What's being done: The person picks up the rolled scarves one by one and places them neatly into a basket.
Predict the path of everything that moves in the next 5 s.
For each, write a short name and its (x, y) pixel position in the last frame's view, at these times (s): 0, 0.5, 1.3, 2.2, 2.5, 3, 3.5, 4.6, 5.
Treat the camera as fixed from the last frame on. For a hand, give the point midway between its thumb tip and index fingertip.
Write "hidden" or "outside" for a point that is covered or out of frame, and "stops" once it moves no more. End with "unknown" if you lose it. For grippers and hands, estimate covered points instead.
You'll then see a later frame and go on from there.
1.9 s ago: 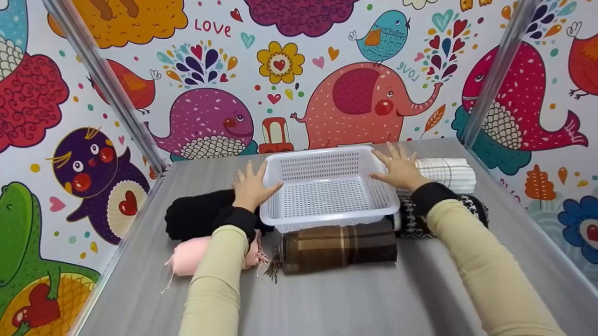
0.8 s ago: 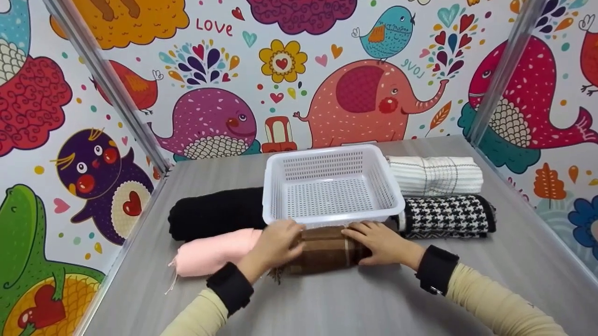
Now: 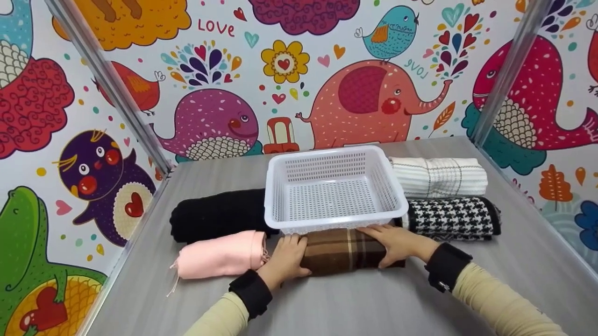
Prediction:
brown plaid rolled scarf: (342, 250) (342, 251) (343, 256) (337, 197) (332, 167) (331, 180) (331, 194) stops
left hand: (307, 259) (308, 259) (308, 268) (294, 209) (295, 178) (297, 195) (299, 183) (307, 264) (306, 263)
right hand: (368, 251) (368, 251) (370, 253) (371, 196) (359, 166) (355, 176) (350, 168) (444, 221) (443, 222)

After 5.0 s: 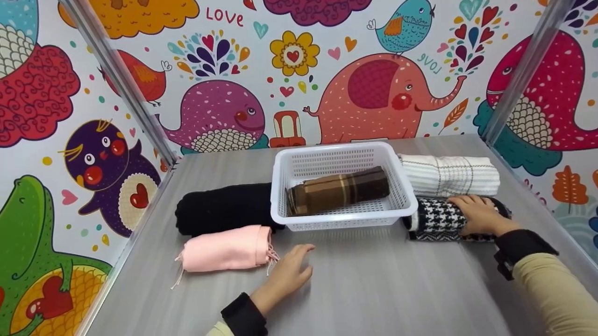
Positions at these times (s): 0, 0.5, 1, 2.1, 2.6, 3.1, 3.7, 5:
black and white houndstooth rolled scarf: (457, 218) (442, 246) (378, 255) (349, 260) (348, 259) (351, 242) (352, 192) (339, 200)
left hand: (312, 260) (311, 259) (318, 259) (315, 267) (316, 263) (315, 247) (313, 199) (308, 206)
right hand: (453, 222) (440, 248) (373, 256) (371, 257) (370, 254) (378, 239) (383, 191) (360, 202)

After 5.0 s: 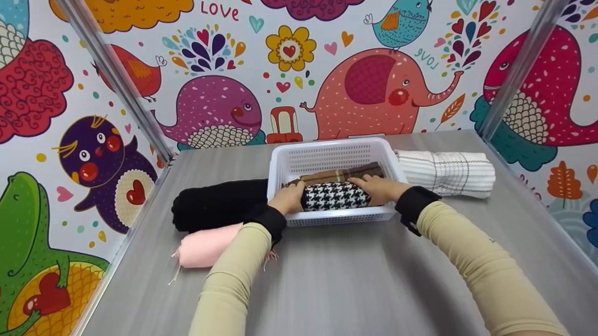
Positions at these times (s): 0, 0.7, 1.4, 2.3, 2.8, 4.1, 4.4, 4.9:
pink rolled scarf: (221, 245) (221, 245) (221, 245) (228, 244) (228, 244) (301, 253) (327, 252) (360, 250)
left hand: (305, 202) (309, 202) (302, 192) (219, 245) (214, 251) (286, 258) (310, 258) (340, 257)
right hand: (356, 198) (357, 200) (366, 177) (387, 247) (400, 246) (399, 248) (395, 244) (379, 247)

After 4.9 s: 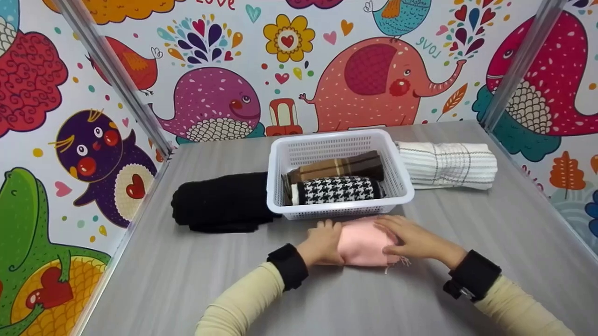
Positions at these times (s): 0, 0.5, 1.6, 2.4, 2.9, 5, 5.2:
pink rolled scarf: (360, 243) (365, 243) (361, 244) (364, 240) (357, 211) (334, 166) (334, 164)
left hand: (339, 250) (348, 249) (333, 254) (334, 247) (329, 219) unknown
right hand: (379, 239) (377, 244) (377, 244) (383, 239) (380, 211) (352, 167) (361, 156)

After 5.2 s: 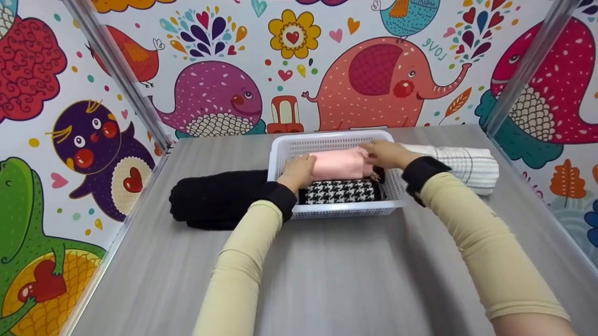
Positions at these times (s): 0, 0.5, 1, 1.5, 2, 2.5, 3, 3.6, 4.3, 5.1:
white striped rolled scarf: (450, 167) (450, 167) (449, 169) (450, 170) (455, 190) (446, 217) (435, 249) (376, 253) (352, 254) (355, 255)
left hand: (314, 171) (339, 216) (330, 253) (328, 260) (329, 263) (325, 264) (329, 261) (328, 249) (316, 254) (311, 255)
right hand: (363, 157) (433, 160) (435, 171) (437, 176) (445, 197) unknown

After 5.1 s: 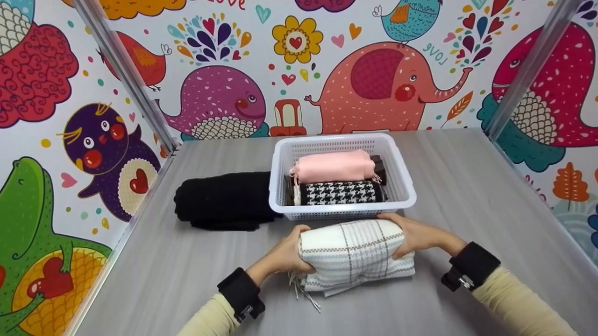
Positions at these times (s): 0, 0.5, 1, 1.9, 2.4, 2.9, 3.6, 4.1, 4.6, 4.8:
white striped rolled scarf: (355, 255) (356, 253) (352, 253) (354, 255) (353, 253) (347, 217) (341, 177) (339, 182) stops
left hand: (312, 255) (313, 255) (310, 249) (315, 257) (313, 252) (304, 215) (305, 178) (302, 189) (293, 191) (293, 191)
right hand: (385, 242) (390, 240) (384, 239) (382, 245) (383, 245) (385, 214) (372, 172) (373, 184) (371, 189) (371, 189)

